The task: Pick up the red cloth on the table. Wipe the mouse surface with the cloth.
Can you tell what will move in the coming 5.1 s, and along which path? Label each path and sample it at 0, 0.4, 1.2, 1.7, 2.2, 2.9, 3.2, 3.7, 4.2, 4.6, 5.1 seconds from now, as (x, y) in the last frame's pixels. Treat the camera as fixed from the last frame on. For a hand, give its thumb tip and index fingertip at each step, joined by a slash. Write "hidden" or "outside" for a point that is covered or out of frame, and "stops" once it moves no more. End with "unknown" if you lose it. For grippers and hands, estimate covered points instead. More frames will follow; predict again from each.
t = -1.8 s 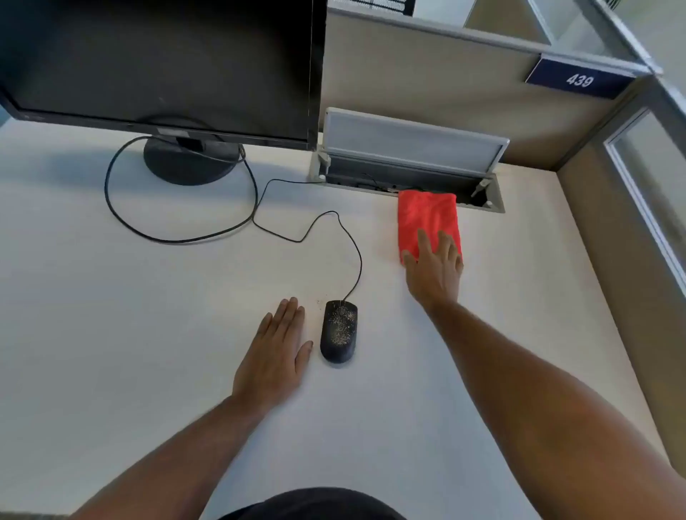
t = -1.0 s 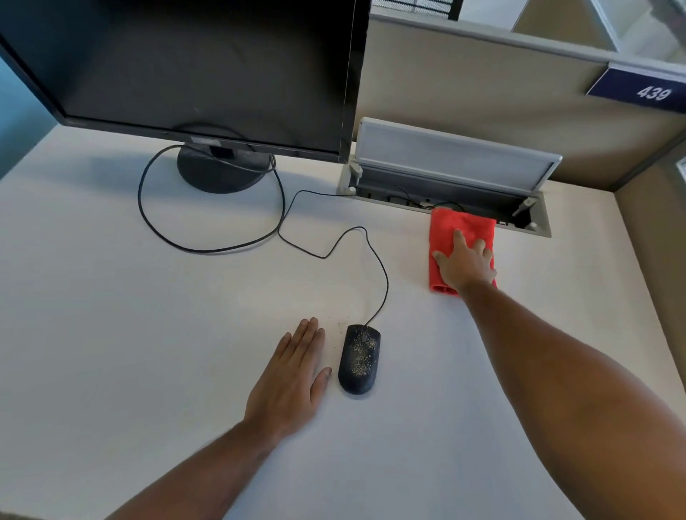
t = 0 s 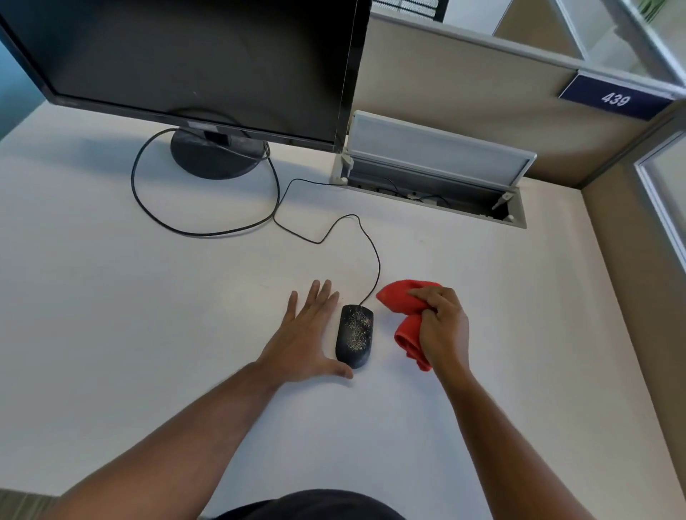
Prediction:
red cloth: (411, 317) (362, 300) (371, 296) (361, 311) (366, 315) (374, 306) (381, 315) (398, 314) (399, 334) (394, 344) (396, 343)
left hand: (355, 373)/(333, 289) (359, 373)/(340, 287) (358, 371)/(342, 292) (359, 368)/(345, 295) stops
right hand: (431, 312)/(409, 291) (374, 317)/(360, 307) (380, 306)/(363, 294) (354, 317)/(351, 309) (355, 312)/(355, 301) (371, 300)/(365, 279) (381, 318)/(361, 300) (393, 300)/(386, 281) (383, 308)/(372, 297) (373, 323)/(353, 307) (373, 322)/(352, 309)

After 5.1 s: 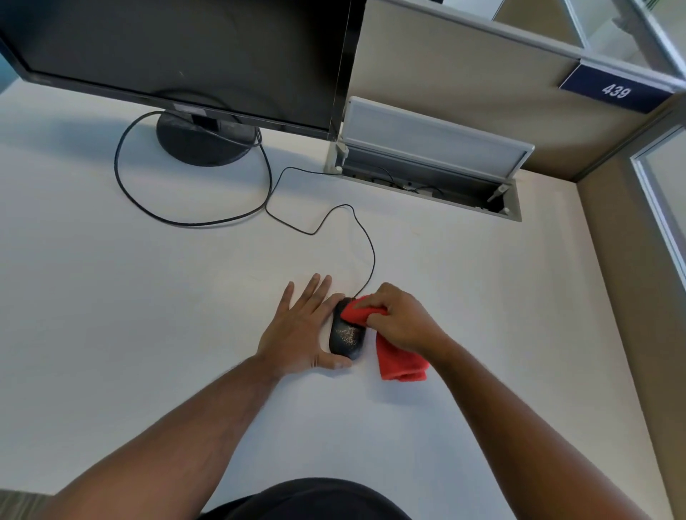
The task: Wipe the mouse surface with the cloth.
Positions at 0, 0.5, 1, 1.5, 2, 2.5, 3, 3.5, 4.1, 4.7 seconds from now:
red cloth: (390, 339) (383, 335) (384, 304) (382, 287) (373, 295) (392, 318) (382, 330) (378, 357) (364, 322) (365, 346)
black wired mouse: (347, 328) (347, 329) (349, 328) (349, 328) (349, 328) (348, 328) (347, 328) (346, 328) (340, 343) (348, 313)
left hand: (351, 362)/(338, 292) (351, 362)/(338, 291) (352, 362)/(338, 292) (351, 362)/(338, 292) (351, 361)/(338, 292) (352, 362)/(338, 292) (352, 361)/(338, 292) (354, 361)/(337, 291) (345, 376)/(334, 284) (341, 368)/(338, 285)
right hand: (368, 317)/(346, 303) (366, 316)/(346, 303) (389, 305)/(368, 303) (385, 301)/(375, 302) (375, 301)/(357, 295) (387, 308)/(374, 311) (377, 326)/(366, 322) (368, 334)/(363, 315) (336, 359)/(339, 306) (343, 376)/(323, 348)

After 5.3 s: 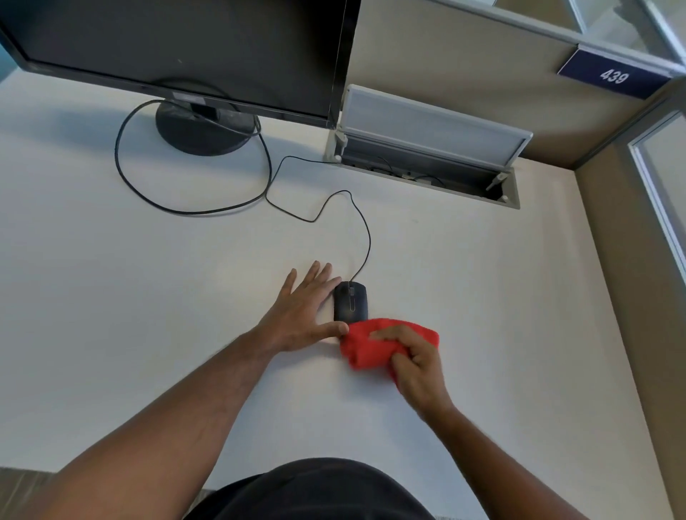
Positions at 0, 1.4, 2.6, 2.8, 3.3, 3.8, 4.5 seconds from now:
red cloth: (384, 343) (379, 282) (368, 312) (360, 304) (365, 295) (373, 302) (405, 311)
left hand: (351, 326)/(338, 274) (355, 341)/(339, 274) (354, 344)/(331, 266) (355, 344)/(328, 263) (355, 344)/(328, 261) (354, 343)/(337, 268) (358, 350)/(342, 271)
right hand: (398, 363)/(373, 341) (380, 298)/(358, 283) (359, 297)/(352, 283) (346, 298)/(342, 272) (347, 272)/(342, 262) (361, 274)/(364, 261) (431, 281)/(437, 264)

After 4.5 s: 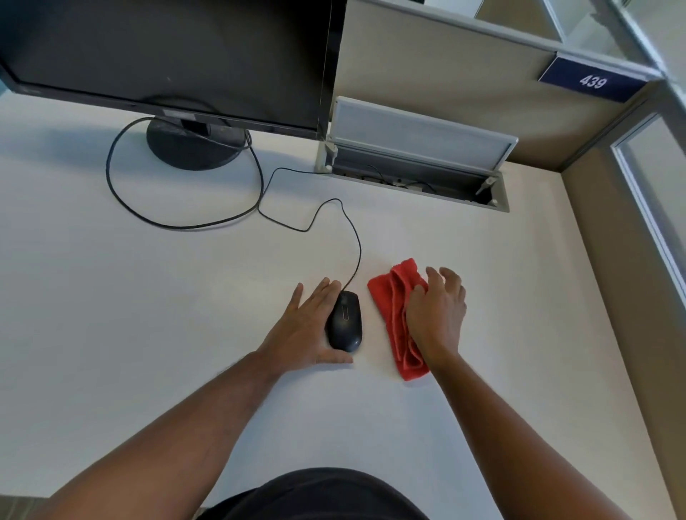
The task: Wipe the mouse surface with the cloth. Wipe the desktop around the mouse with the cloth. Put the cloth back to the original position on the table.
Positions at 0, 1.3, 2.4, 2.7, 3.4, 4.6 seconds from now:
red cloth: (400, 317) (331, 311) outside outside (464, 259) (435, 220)
black wired mouse: (345, 322) (282, 284) (330, 313) (339, 314) (337, 307) (336, 307)
left hand: (354, 359)/(336, 280) (302, 316)/(263, 249) (343, 347)/(324, 277) (349, 347)/(334, 278) (346, 345)/(329, 269) (345, 344)/(331, 267)
right hand: (424, 287)/(429, 270) (348, 312)/(315, 303) outside outside (478, 254)/(470, 244) (402, 238)/(420, 220)

